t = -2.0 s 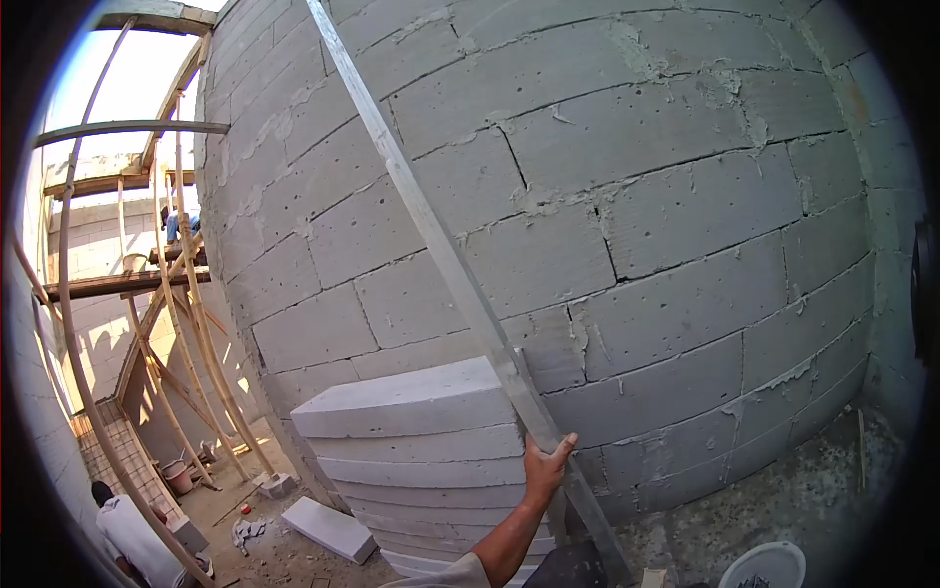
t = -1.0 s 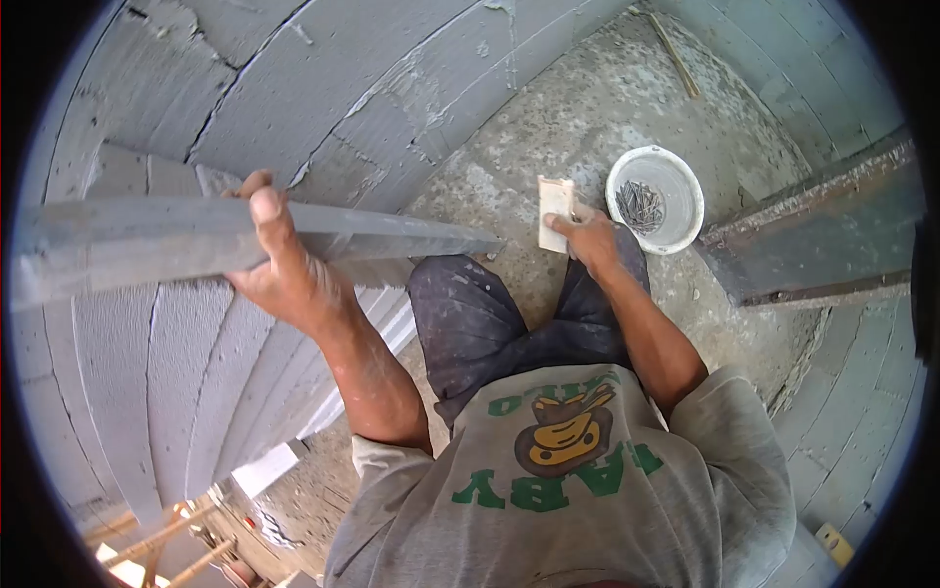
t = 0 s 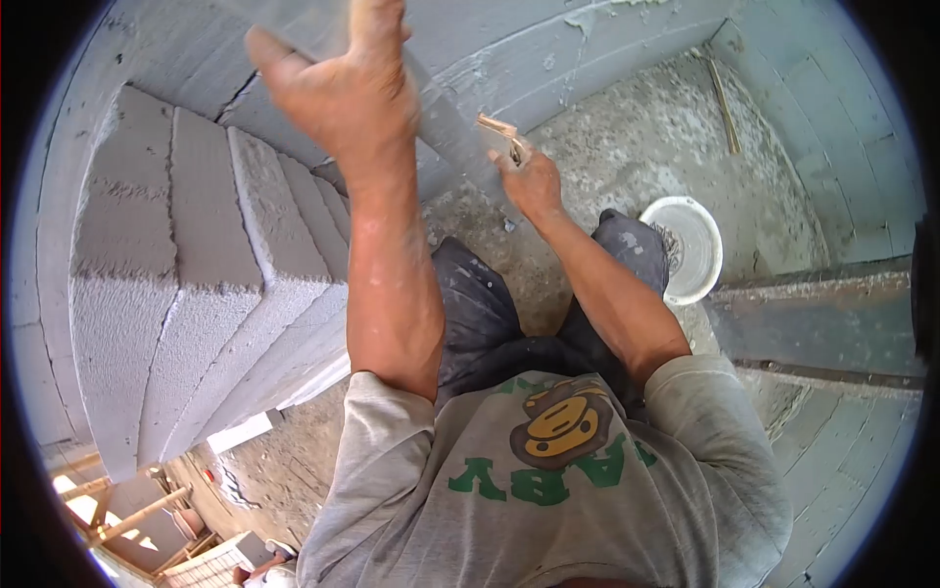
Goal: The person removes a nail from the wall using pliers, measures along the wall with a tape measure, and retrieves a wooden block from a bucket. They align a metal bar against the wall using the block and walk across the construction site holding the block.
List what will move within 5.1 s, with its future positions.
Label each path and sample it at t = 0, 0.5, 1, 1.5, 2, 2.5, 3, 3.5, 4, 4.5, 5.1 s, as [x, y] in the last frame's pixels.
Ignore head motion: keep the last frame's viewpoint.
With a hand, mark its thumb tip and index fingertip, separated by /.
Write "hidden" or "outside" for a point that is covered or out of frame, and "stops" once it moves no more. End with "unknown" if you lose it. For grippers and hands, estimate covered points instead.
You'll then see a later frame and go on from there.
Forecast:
long aluminium bar: [419, 96] [446, 69] [380, 30] [367, 15] [365, 3] [382, 10] [345, 27] [344, 33] [339, 45] [338, 50] [241, 7]
small wooden block: [502, 137] [498, 100] [518, 182] [505, 211] [504, 172] [514, 157] [514, 158] [507, 142] [508, 148] [508, 152] [489, 150]
left hand: outside outside outside outside outside outside outside outside [474, 58]/[414, 60] [464, 166]/[428, 170] [417, 36]/[339, 62]
right hand: [492, 156]/[508, 144] [489, 120]/[501, 115] [513, 183]/[517, 191] [504, 206]/[511, 205] [508, 179]/[517, 164] [516, 168]/[515, 160] [521, 166]/[516, 162] [511, 146]/[508, 140] [512, 150]/[508, 144] [518, 149]/[510, 150] [497, 148]/[494, 136]

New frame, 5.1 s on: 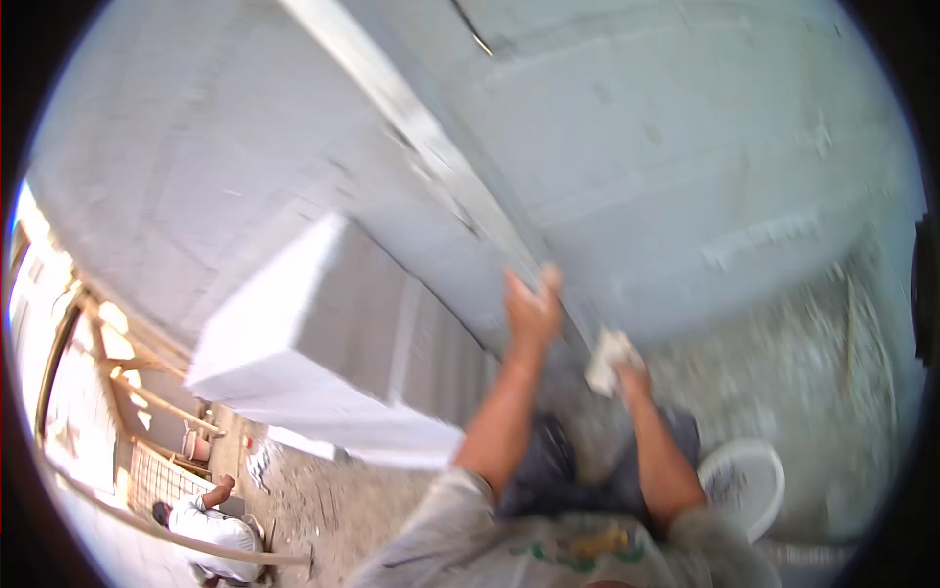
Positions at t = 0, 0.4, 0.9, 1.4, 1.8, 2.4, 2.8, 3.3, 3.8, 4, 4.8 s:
long aluminium bar: [448, 169] [310, 43] [249, 73] [339, 152] [425, 231] [417, 301] [368, 329] [386, 345] [395, 368] stops
small wooden block: [607, 362] [606, 365] [598, 386] [589, 405] [582, 420] [576, 420] [573, 420] [577, 420] [601, 396] [595, 416] [622, 441]
left hand: [556, 275]/[503, 265] [540, 282]/[524, 284] [505, 335]/[499, 361] unknown
right hand: [612, 363]/[617, 350] [615, 367]/[619, 373] [593, 388]/[592, 391] unknown

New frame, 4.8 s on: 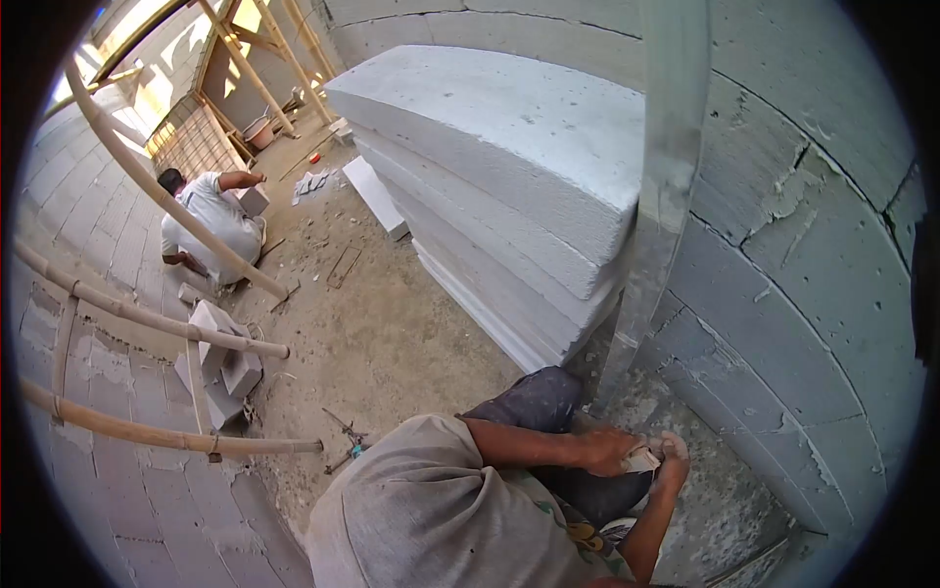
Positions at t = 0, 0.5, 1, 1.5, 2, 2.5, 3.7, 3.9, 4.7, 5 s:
small wooden block: [640, 459] [515, 501] [191, 299] [192, 189] [216, 126] [220, 100] [275, 66] [275, 51] [338, 13] outside
left hand: [627, 470]/[638, 447] [482, 510]/[513, 469] [177, 283]/[208, 293] [187, 179]/[200, 190] [214, 118]/[222, 126] [221, 93]/[226, 99] [277, 62]/[279, 66] [278, 47]/[279, 51] [340, 9]/[341, 13] outside
right hand: [669, 440]/[664, 433] [562, 418]/[545, 407] [246, 261]/[253, 280] [207, 185]/[215, 196] [227, 121]/[231, 126] [262, 118]/[271, 120] [275, 41]/[276, 48] [273, 10]/[273, 14] outside outside

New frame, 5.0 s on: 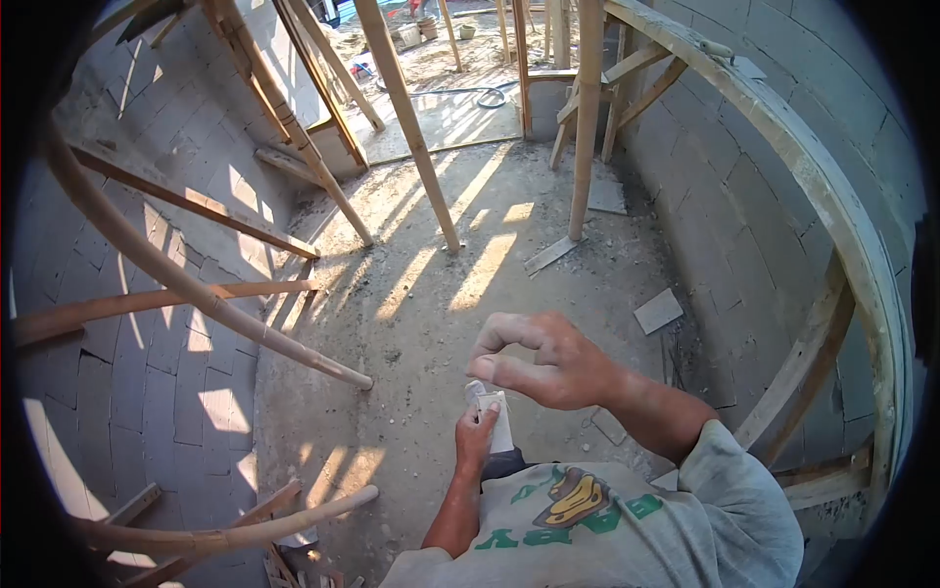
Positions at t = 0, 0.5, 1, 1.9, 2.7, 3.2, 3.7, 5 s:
small wooden block: [495, 420] [500, 229] [499, 123] [463, 71] [439, 55] [435, 26] [447, 37] [532, 22]
left hand: [493, 405]/[494, 405] [464, 214]/[465, 219] [502, 114]/[504, 120] [464, 65]/[463, 73] [439, 52]/[441, 56] [438, 24]/[439, 26] [448, 34]/[449, 36] [535, 20]/[535, 23]
right hand: [486, 365]/[494, 369] [290, 96]/[294, 105] [473, 44]/[475, 51] [500, 84]/[501, 90] outside outside outside [529, 25]/[530, 29]

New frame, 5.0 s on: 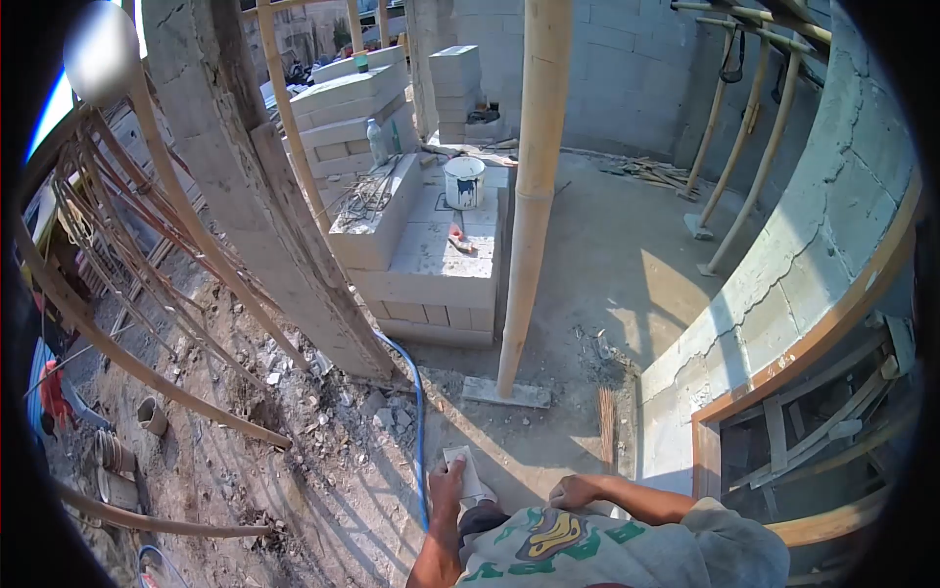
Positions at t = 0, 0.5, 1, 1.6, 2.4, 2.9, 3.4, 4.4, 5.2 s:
small wooden block: [463, 472] [368, 411] [357, 410] [352, 471] [294, 478] [277, 493] [256, 526] [174, 534] [143, 455]
left hand: [459, 459]/[462, 460] [364, 395]/[367, 400] [347, 398]/[351, 406] [332, 465]/[344, 469] [281, 472]/[291, 474] [261, 482]/[272, 478] [238, 520]/[244, 515] [163, 537]/[167, 529] [137, 451]/[142, 449]
right hand: [552, 510]/[556, 509] [445, 375]/[451, 381] [313, 189]/[260, 213] [214, 272]/[188, 330] [302, 459]/[309, 461] [285, 479]/[292, 490] [243, 508]/[251, 510] [181, 519]/[182, 520] [196, 457]/[199, 456]

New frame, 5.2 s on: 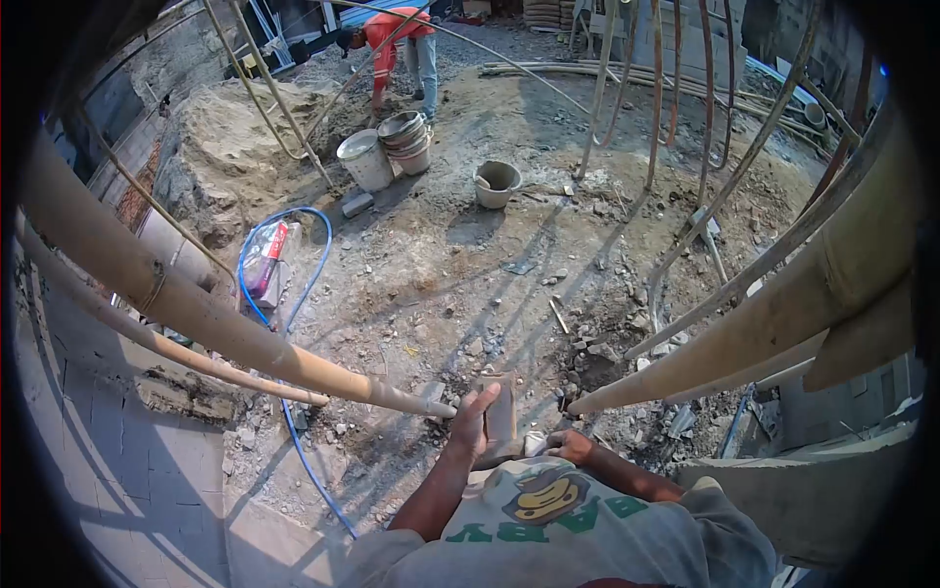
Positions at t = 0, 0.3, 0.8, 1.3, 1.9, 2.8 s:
small wooden block: [498, 410] [542, 331] [556, 182] [563, 161] [600, 138] [708, 153]
left hand: [493, 390]/[505, 391] [540, 312]/[550, 313] [560, 171]/[566, 180] [569, 152]/[573, 160] [609, 131]/[611, 137] [716, 152]/[713, 158]
right hand: [546, 456]/[547, 452] [574, 422]/[574, 421] [552, 287]/[555, 294] [562, 213]/[564, 222] [596, 186]/[602, 199] [701, 189]/[701, 199]

